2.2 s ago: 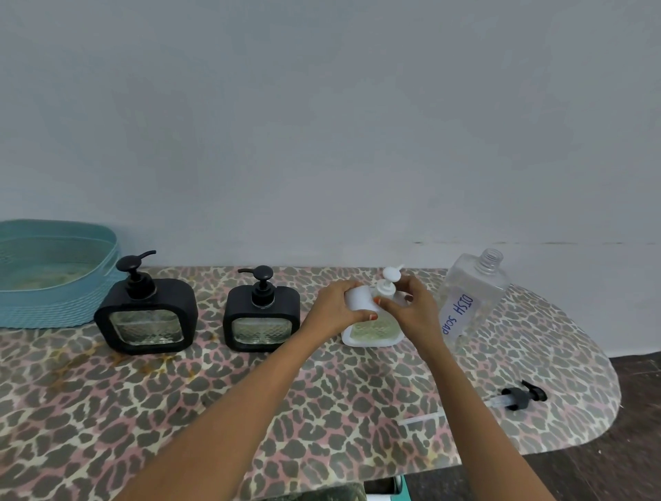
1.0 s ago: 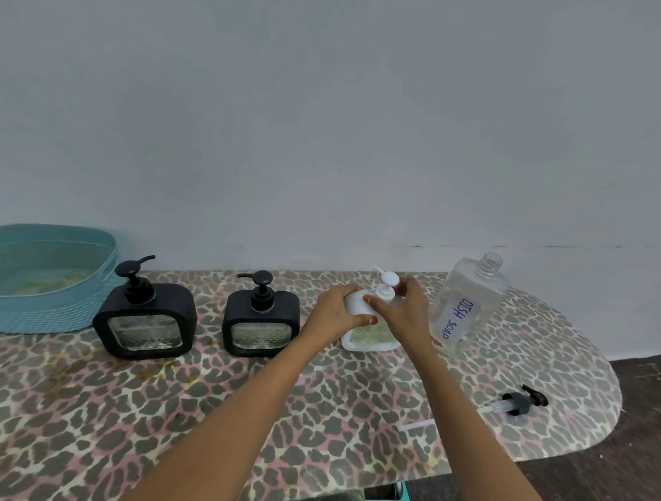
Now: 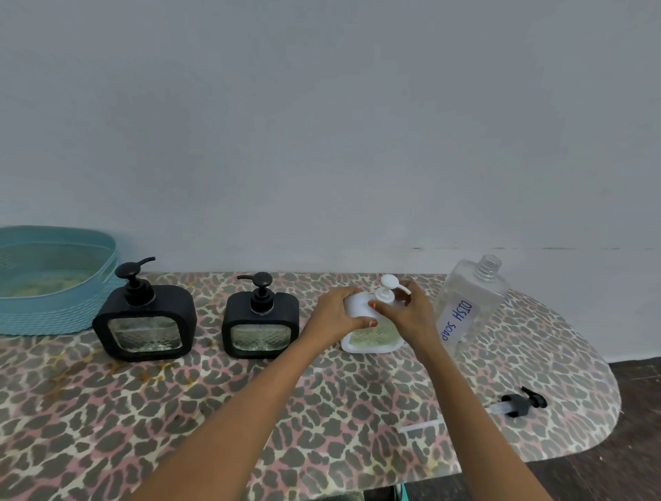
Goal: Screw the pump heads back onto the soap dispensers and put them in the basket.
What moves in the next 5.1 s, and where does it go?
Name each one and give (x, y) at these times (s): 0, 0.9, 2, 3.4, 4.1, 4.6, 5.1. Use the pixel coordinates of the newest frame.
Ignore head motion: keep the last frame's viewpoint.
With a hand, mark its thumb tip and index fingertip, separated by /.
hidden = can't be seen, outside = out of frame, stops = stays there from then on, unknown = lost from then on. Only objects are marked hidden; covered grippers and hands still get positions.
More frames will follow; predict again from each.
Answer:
large black soap dispenser: (145, 321) (145, 321) (145, 321) (152, 319) (109, 292) (3, 231) (13, 259)
left hand: (376, 319)/(364, 291) (376, 319)/(361, 287) (363, 314)/(353, 285) (134, 326)/(124, 280) (76, 299)/(61, 252) outside outside
right hand: (373, 301)/(388, 287) (376, 303)/(375, 285) (386, 311)/(394, 295) (154, 326)/(175, 283) (113, 302)/(124, 257) (22, 232)/(6, 199) (32, 243)/outside

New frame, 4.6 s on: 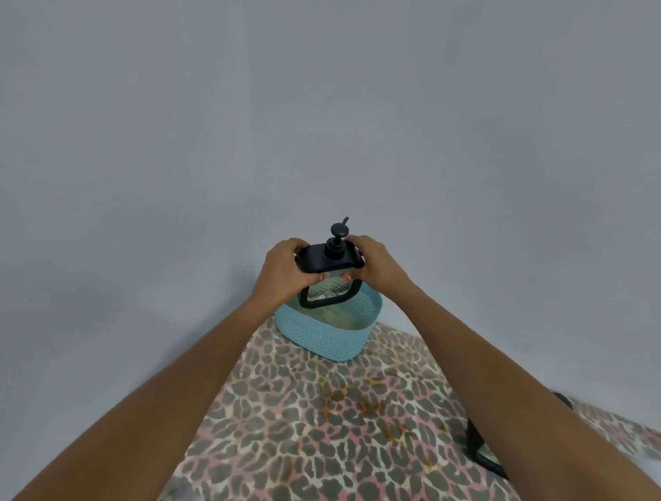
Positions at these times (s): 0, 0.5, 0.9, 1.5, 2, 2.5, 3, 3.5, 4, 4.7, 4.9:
large black soap dispenser: (330, 272) (308, 285) (304, 290) (304, 291) (296, 286) stops
small black soap dispenser: (498, 442) (498, 442) (498, 442) (498, 442) (498, 442) (516, 443) (507, 433) (492, 418) (389, 309) (332, 298) (327, 300)
left hand: (323, 276)/(310, 246) (308, 297)/(288, 278) (308, 295)/(283, 282) (312, 305)/(296, 284) (421, 378)/(409, 339) (512, 443)/(493, 390) (513, 437)/(504, 387) (494, 425)/(489, 375) (387, 310)/(378, 275) (336, 304)/(312, 288) (330, 308)/(306, 293)
right hand: (348, 279)/(343, 251) (327, 279)/(312, 259) (326, 283)/(307, 264) (336, 305)/(336, 288) (423, 381)/(422, 359) (566, 455)/(570, 437) (529, 452)/(549, 413) (512, 437)/(523, 396) (407, 319)/(411, 278) (348, 299)/(337, 277) (343, 297)/(328, 279)

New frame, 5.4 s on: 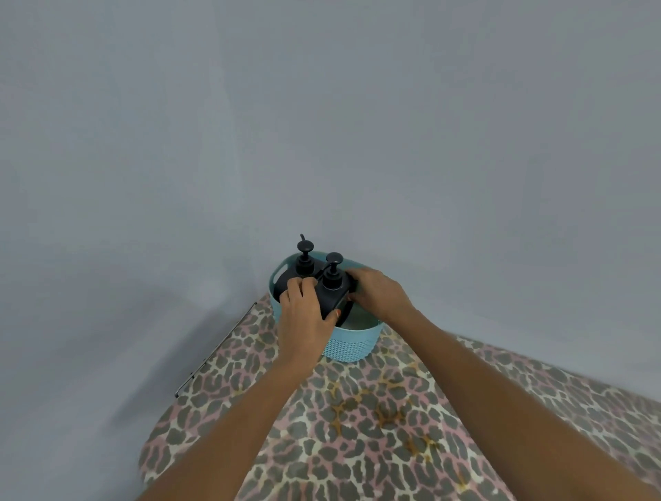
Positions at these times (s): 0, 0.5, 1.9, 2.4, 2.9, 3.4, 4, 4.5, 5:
white soap dispenser: outside outside outside outside (579, 419) (435, 330) (379, 276) (366, 289) (362, 300)
white pump head: outside outside outside outside (645, 389) (463, 288) (388, 224) (370, 250) (362, 273)
left hand: (336, 306)/(313, 277) (427, 358)/(412, 317) outside outside (589, 429)/(566, 365) (435, 335)/(419, 289) (383, 273)/(356, 245) (377, 295)/(345, 273) (371, 314)/(338, 294)
right hand: (350, 290)/(344, 274) (430, 336)/(432, 314) outside outside (616, 442)/(628, 381) (454, 339)/(460, 293) (403, 272)/(391, 231) (390, 277)/(365, 247) (383, 286)/(358, 264)

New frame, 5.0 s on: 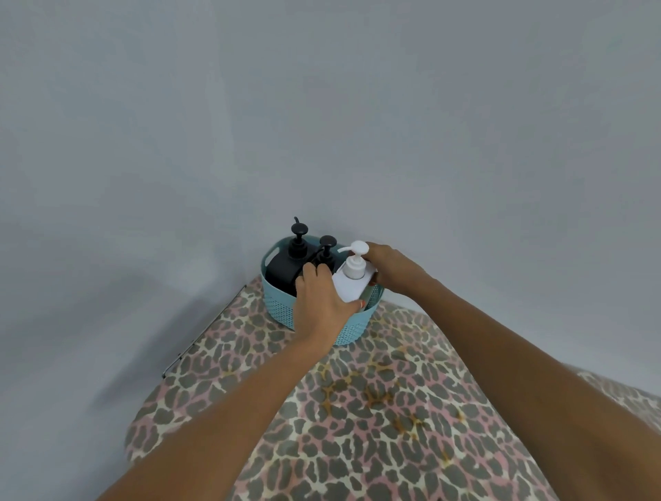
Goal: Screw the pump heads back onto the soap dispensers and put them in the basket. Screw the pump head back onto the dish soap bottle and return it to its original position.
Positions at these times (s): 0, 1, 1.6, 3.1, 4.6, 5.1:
clear dish soap bottle: outside outside outside outside (583, 486) (577, 482)
left hand: (363, 298)/(331, 278) (376, 303)/(361, 282) (542, 390)/(521, 349) outside outside/(597, 434) outside/(589, 449)
right hand: (375, 272)/(351, 250) (392, 296)/(385, 281) (568, 395)/(564, 373) outside outside/(642, 486) outside

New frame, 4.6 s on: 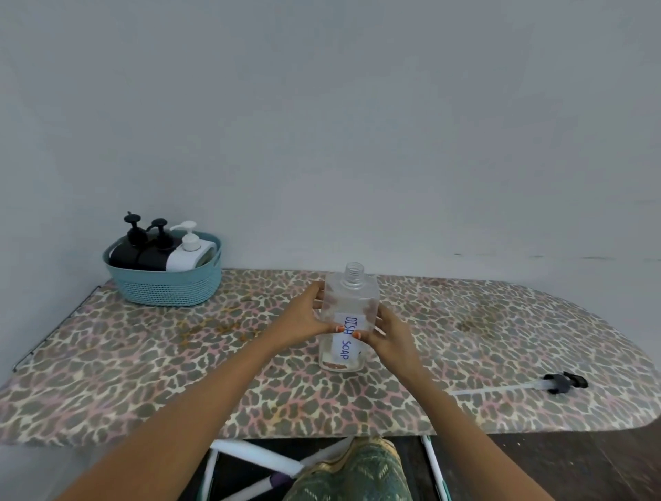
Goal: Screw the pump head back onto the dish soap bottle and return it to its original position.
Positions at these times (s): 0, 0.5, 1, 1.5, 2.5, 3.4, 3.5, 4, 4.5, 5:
black pump head with tube: (557, 383) (557, 383) (560, 382) (559, 385) (494, 166) (364, 266) stops
left hand: (347, 325)/(334, 282) (345, 327)/(335, 293) (345, 327)/(336, 292) (344, 328)/(335, 292) (344, 326)/(338, 297) stops
right hand: (354, 333)/(361, 302) (365, 335)/(379, 308) (545, 365)/(552, 375) (550, 375)/(544, 393) (477, 163)/(486, 152) (348, 276)/(357, 250) (347, 277)/(355, 251) (350, 276)/(352, 257) (349, 276)/(350, 248) (339, 275)/(364, 256)

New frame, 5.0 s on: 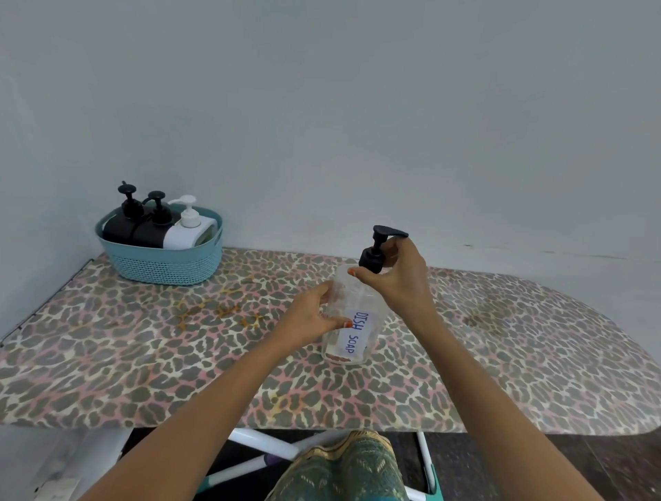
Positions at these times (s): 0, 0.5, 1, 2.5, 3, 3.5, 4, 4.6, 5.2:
left hand: (353, 318)/(347, 286) (352, 319)/(345, 287) (353, 318)/(346, 287) (352, 317)/(347, 285) (354, 318)/(348, 286) (353, 318)/(346, 286) (352, 318)/(347, 284) (356, 319)/(347, 283) (345, 350)/(339, 307)
right hand: (350, 264)/(378, 246) (358, 267)/(364, 241) (366, 269)/(360, 243) (351, 264)/(376, 249) (352, 266)/(365, 248) (362, 269)/(361, 247) (363, 268)/(357, 249) (361, 268)/(371, 239) (343, 352)/(358, 323)

